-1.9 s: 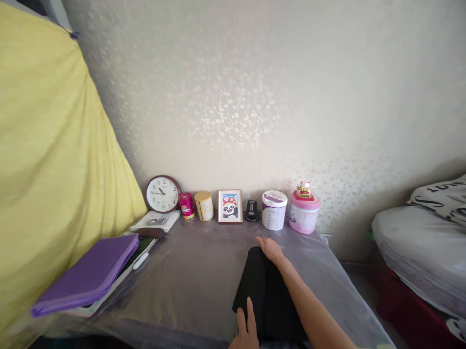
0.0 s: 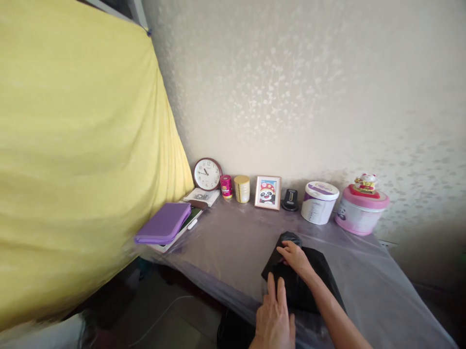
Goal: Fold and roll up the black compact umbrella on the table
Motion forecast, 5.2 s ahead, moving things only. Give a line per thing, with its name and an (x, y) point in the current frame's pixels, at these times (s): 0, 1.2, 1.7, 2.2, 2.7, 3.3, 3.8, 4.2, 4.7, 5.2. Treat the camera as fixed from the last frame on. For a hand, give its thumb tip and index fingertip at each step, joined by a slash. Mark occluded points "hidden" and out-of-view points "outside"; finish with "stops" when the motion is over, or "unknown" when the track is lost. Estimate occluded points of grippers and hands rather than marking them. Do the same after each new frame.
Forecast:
left hand: (287, 318)/(281, 279) (278, 315)/(281, 272) (278, 312)/(280, 272) (278, 310)/(279, 272) (277, 312)/(279, 277) (278, 314)/(281, 282) (275, 313)/(284, 276) (274, 315)/(283, 272) (276, 308)/(277, 272) (278, 305)/(276, 272)
right hand: (278, 248)/(278, 244) (282, 236)/(277, 239) (329, 253)/(326, 257) (324, 268)/(322, 275) (285, 242)/(283, 243) (275, 248)/(273, 247) (282, 263)/(274, 261) (282, 238)/(276, 237) (321, 250)/(317, 254) (322, 266)/(320, 268)

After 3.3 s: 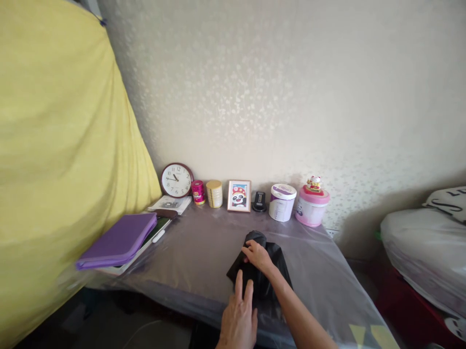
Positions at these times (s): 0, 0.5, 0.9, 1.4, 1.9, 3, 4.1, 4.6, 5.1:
left hand: (248, 310)/(251, 279) (245, 311)/(253, 272) (244, 312)/(252, 270) (246, 306)/(247, 270) (248, 302)/(246, 270) (245, 304)/(244, 273) (242, 306)/(248, 271) (241, 307)/(244, 269) (242, 300)/(242, 269)
right hand: (245, 248)/(243, 247) (250, 261)/(243, 260) (252, 237)/(247, 237) (284, 244)/(281, 248) (284, 257)/(284, 260) (256, 239)/(256, 239) (243, 259)/(237, 260) (246, 234)/(243, 238) (283, 249)/(280, 257)

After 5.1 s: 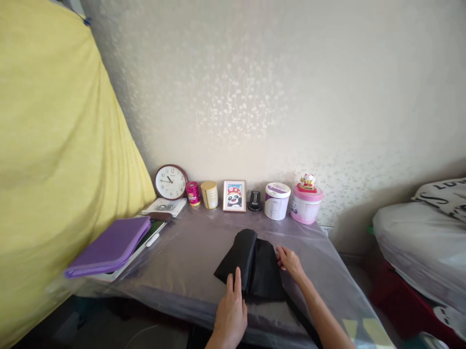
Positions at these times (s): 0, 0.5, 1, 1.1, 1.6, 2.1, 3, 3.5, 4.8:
black compact umbrella: (250, 265) (249, 263) (245, 264) (245, 264) (244, 264) (246, 264) (247, 263) (246, 262) (240, 263)
left hand: (238, 301)/(237, 269) (238, 299)/(237, 268) (237, 303)/(239, 278) (236, 303)/(237, 278) (236, 303)/(242, 272) (237, 302)/(237, 272) (236, 295)/(231, 268) unknown
right hand: (278, 247)/(275, 255) (267, 251)/(266, 254) unknown

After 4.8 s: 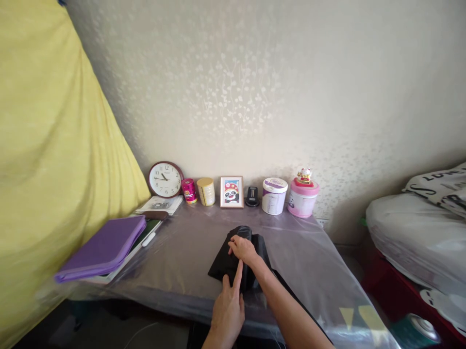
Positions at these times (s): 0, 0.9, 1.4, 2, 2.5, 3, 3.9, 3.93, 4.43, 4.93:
left hand: (235, 296)/(238, 264) (235, 294)/(232, 273) (235, 294)/(234, 273) (239, 307)/(246, 279) (240, 313)/(241, 271) (239, 306)/(237, 271) (237, 309)/(240, 269) (236, 310)/(242, 269) (237, 306)/(237, 272) (235, 307)/(233, 272)
right hand: (232, 242)/(230, 243) (236, 238)/(231, 241) (262, 227)/(258, 228) (243, 247)/(256, 238) (240, 247)/(253, 237) (269, 245)/(266, 249) (244, 239)/(246, 237) (244, 239)/(245, 237) (239, 250)/(235, 249) (239, 234)/(234, 232)

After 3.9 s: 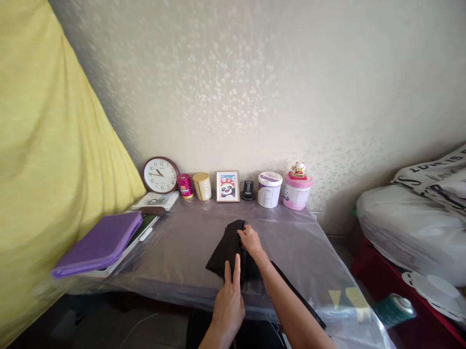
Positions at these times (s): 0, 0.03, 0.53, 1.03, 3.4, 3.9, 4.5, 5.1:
black compact umbrella: (234, 251) (234, 251) (233, 252) (235, 255) (243, 255) (246, 258) (246, 259) (244, 266)
right hand: (240, 231)/(242, 229) (240, 231)/(241, 229) (235, 241)/(231, 240) (235, 226)/(231, 225) (243, 243)/(254, 232) (246, 241)/(248, 236) (245, 247)/(250, 239) (241, 249)/(247, 244)

